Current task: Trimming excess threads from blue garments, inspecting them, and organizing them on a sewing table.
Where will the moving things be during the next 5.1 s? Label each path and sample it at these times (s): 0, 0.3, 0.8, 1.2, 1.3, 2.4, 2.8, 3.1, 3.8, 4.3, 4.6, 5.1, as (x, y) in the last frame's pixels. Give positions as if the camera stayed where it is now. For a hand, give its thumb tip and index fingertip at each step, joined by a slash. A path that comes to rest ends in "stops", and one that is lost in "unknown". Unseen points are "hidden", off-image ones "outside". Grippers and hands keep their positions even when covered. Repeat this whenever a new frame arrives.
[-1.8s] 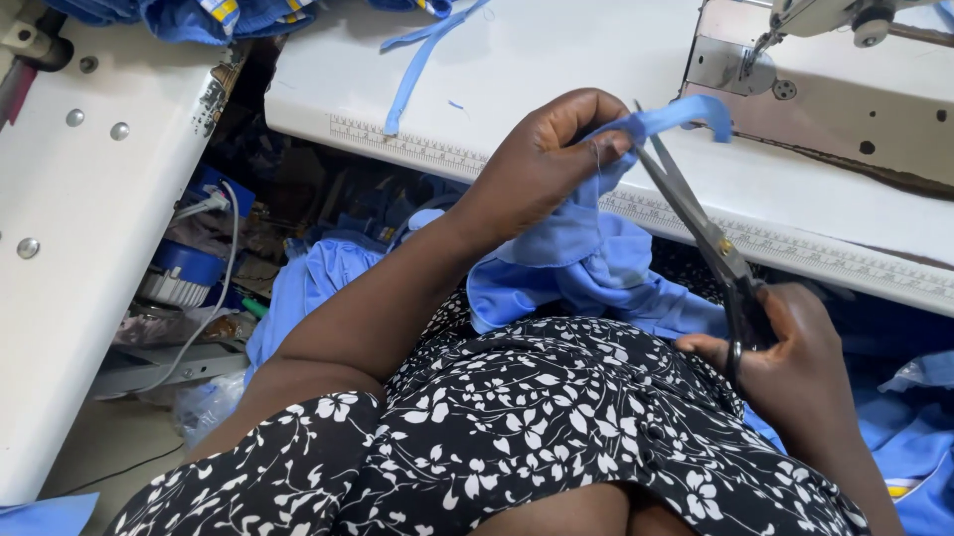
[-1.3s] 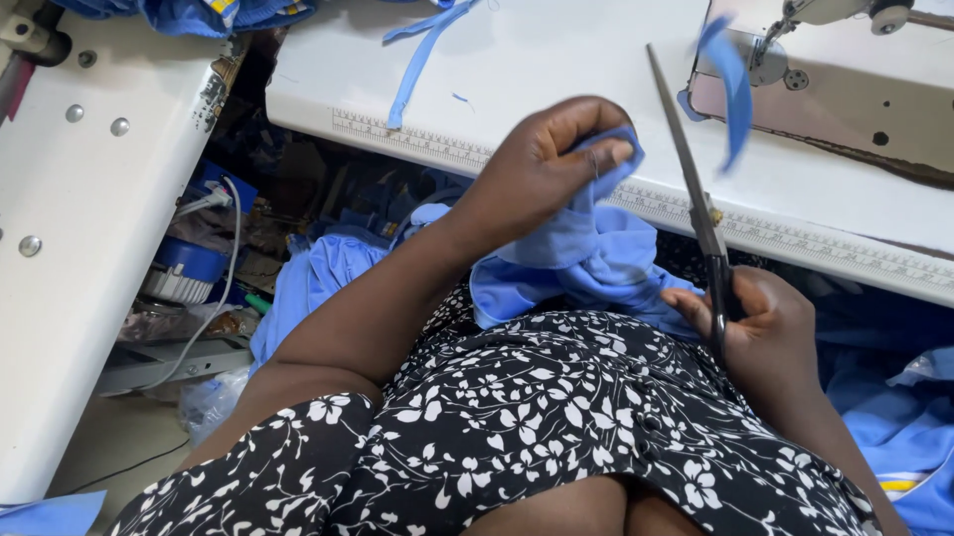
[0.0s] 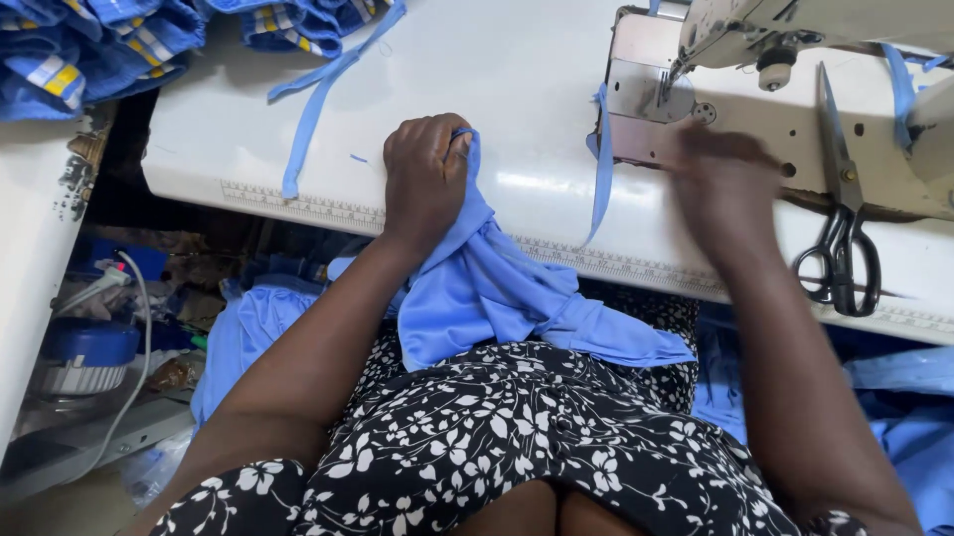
blue garment with yellow-white stripes: (484, 283) (486, 281) (479, 280) (482, 280) (481, 281) hidden hidden (435, 297) (441, 301) (463, 326) (469, 324) (451, 342)
narrow blue fabric strip: (604, 167) (604, 167) (604, 167) (674, 369) hidden hidden hidden hidden hidden hidden hidden hidden
right hand: (667, 150)/(683, 155) (685, 128)/(700, 93) (691, 106)/(712, 130) (631, 254)/(649, 287) (634, 279)/(638, 291) unknown

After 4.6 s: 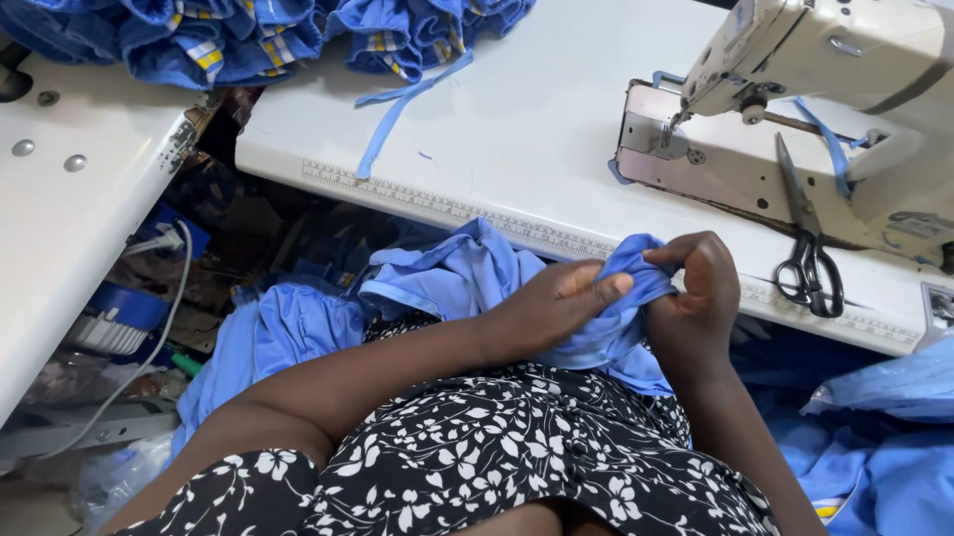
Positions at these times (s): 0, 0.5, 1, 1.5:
blue garment with yellow-white stripes: (529, 283) (523, 283) (564, 315) (544, 313)
left hand: (638, 284)/(615, 327) (642, 269)/(636, 271) (628, 283)/(641, 265) (627, 301)/(636, 276)
right hand: (644, 255)/(651, 261) (629, 264)/(662, 253) (661, 297)/(670, 254) (647, 285)/(645, 265)

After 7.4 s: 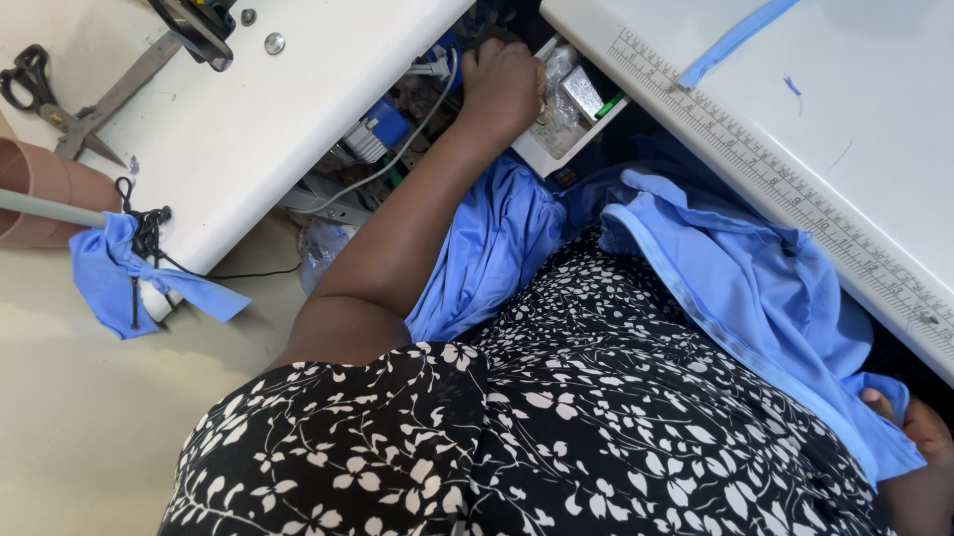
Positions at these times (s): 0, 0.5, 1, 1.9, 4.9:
left hand: (528, 100)/(537, 102) (541, 115)/(564, 77) (554, 107)/(566, 90) (571, 91)/(574, 70) (536, 124)/(544, 106)

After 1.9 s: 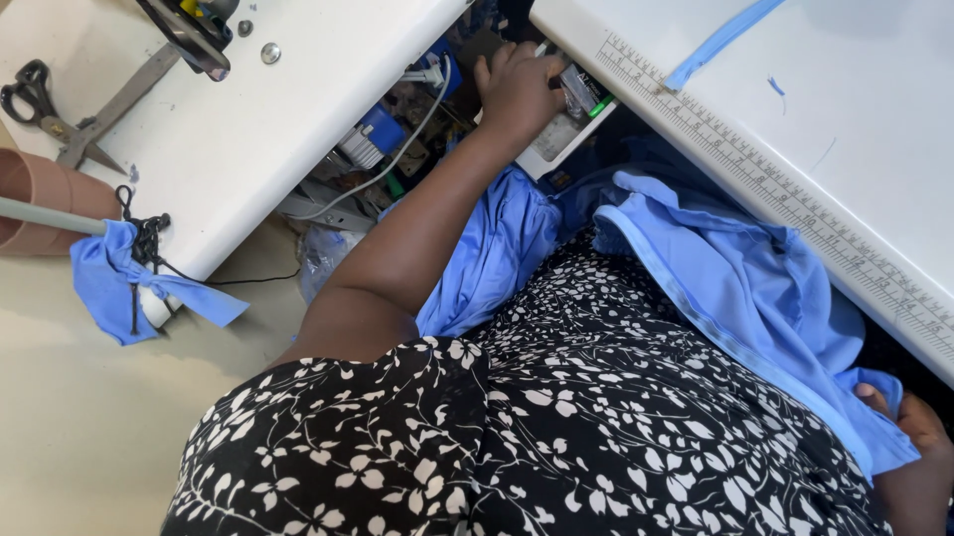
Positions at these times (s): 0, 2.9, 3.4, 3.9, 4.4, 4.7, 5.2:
blue garment with yellow-white stripes: (760, 305) hidden hidden hidden (773, 317) (934, 340) (934, 340)
small metal piece: hidden hidden (485, 47) (551, 97) (614, 144) (650, 172) outside
left hand: (561, 95)/(564, 75) (528, 128)/(535, 110) (493, 49)/(476, 41) (505, 113)/(509, 169) (589, 41)/(598, 87) (680, 126)/(682, 146) outside

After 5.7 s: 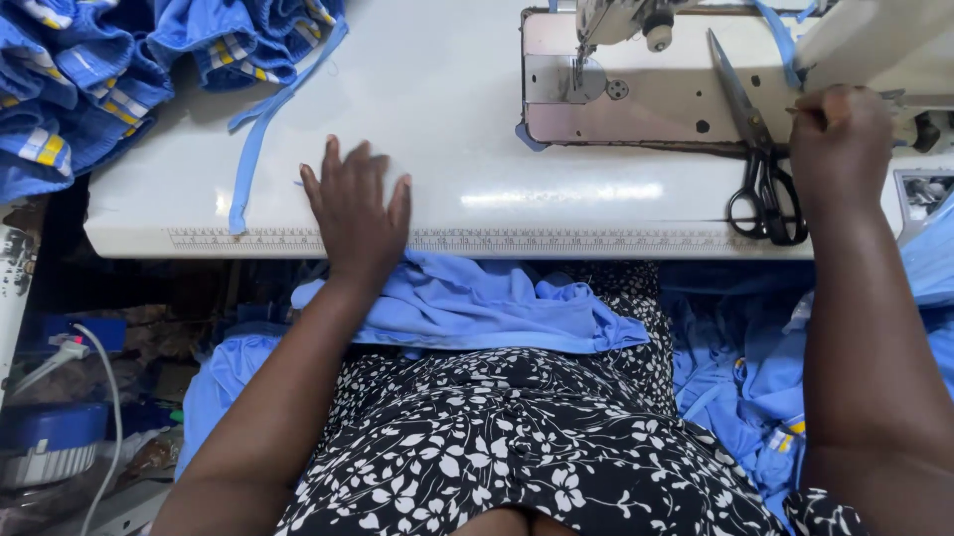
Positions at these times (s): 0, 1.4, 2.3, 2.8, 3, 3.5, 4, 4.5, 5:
blue garment with yellow-white stripes: (484, 305) (451, 292) (457, 305) (383, 268) (286, 335) (416, 262) (500, 297) (389, 335) (389, 340)
left hand: (401, 180)/(383, 165) (353, 245)/(357, 238) (444, 266)/(447, 256) (219, 190)/(207, 152) (64, 231)/(42, 209) (165, 208)/(112, 173) (507, 323)/(500, 235) (450, 273)/(456, 244) (522, 390)/(529, 389)
right hand: (807, 119)/(798, 113) (552, 306)/(558, 267) (496, 314)/(491, 269) (568, 251)/(571, 212) (613, 210)/(610, 203) (611, 185)/(614, 172) (582, 232)/(583, 229) (440, 363)/(458, 341) (471, 265)/(488, 293)

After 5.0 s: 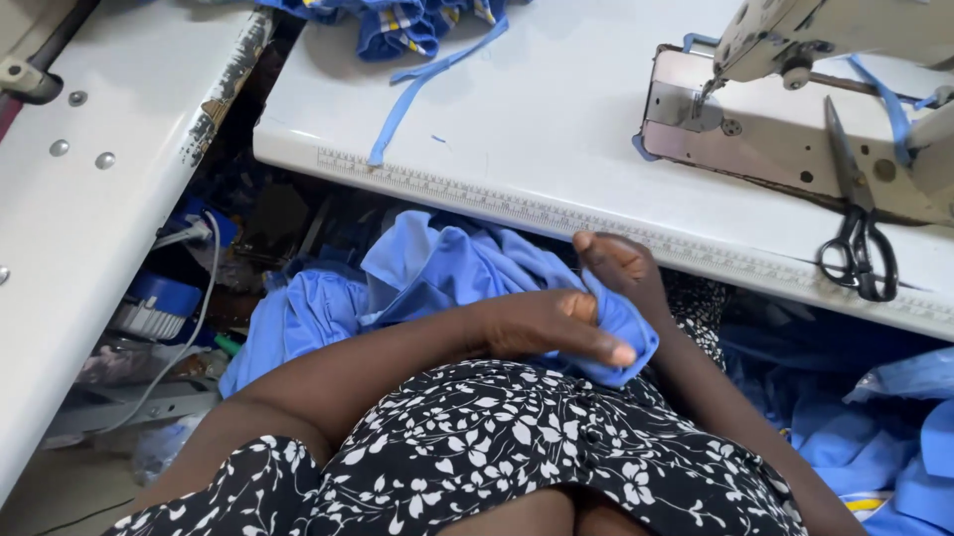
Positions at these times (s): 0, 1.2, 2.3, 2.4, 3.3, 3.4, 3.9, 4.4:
blue garment with yellow-white stripes: (499, 283) (515, 276) (509, 271) (511, 270) (503, 272) (503, 270) (596, 266) (625, 215)
left hand: (631, 346)/(633, 350) (606, 294)/(609, 242) (601, 264)/(604, 252) (613, 266)/(608, 250) (629, 278)/(598, 275) (628, 275)/(601, 274) (585, 273)/(586, 261) (468, 102)/(455, 123)
right hand: (581, 242)/(587, 272) (660, 235)/(655, 227) (648, 262)/(655, 258) (650, 263)/(654, 259) (647, 256)/(645, 250) (651, 255)/(651, 251) (740, 204)/(741, 204) (890, 192)/(891, 168)

